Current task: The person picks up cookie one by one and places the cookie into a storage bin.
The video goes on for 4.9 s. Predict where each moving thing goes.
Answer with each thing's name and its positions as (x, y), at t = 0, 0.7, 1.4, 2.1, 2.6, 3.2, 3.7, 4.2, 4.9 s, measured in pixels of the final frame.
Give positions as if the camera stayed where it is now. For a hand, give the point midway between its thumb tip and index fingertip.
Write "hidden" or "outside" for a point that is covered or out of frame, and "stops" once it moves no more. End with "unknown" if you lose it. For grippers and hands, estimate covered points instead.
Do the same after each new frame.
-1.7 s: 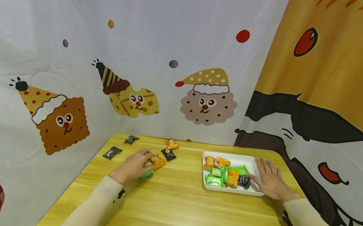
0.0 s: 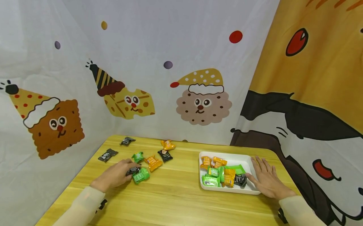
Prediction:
black wrapped cookie: (133, 171) (131, 170) (135, 165) (165, 160) (190, 156) (209, 157) (220, 160) (230, 162) (233, 165)
left hand: (137, 173) (135, 171) (139, 166) (168, 161) (193, 158) (211, 158) (222, 160) (232, 162) (236, 164)

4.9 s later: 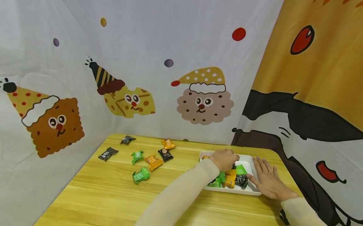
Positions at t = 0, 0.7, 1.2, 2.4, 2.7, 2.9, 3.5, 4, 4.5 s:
left hand: (238, 165) (231, 163) (221, 161) (187, 160) (177, 162) (169, 163) (151, 169) (147, 175) (147, 176)

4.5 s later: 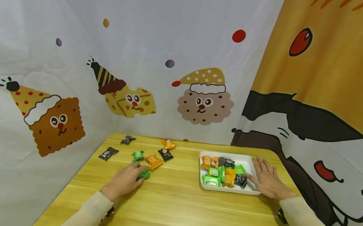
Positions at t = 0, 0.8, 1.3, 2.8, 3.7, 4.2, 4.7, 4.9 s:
green wrapped cookie: (143, 175) (143, 174) (149, 170) (182, 160) (200, 159) (207, 158) (214, 158) (217, 160)
left hand: (147, 176) (146, 175) (152, 170) (185, 161) (203, 159) (210, 159) (217, 160) (219, 161)

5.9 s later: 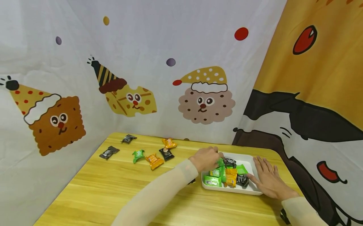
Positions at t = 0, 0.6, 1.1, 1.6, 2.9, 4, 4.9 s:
left hand: (221, 162) (209, 156) (196, 154) (183, 153) (160, 162) (158, 163) (157, 164)

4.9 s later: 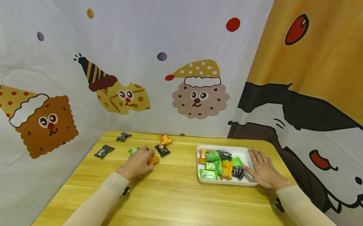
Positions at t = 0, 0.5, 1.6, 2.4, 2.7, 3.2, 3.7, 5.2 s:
orange wrapped cookie: (153, 160) (153, 158) (169, 155) (186, 153) (192, 152) (202, 155) (213, 164) (213, 165)
left hand: (153, 161) (154, 158) (170, 155) (189, 153) (195, 152) (205, 155) (216, 163) (209, 158)

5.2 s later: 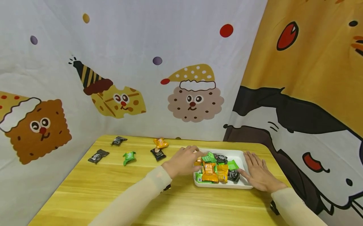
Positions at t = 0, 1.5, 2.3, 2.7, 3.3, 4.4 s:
left hand: (205, 161) (162, 155) stops

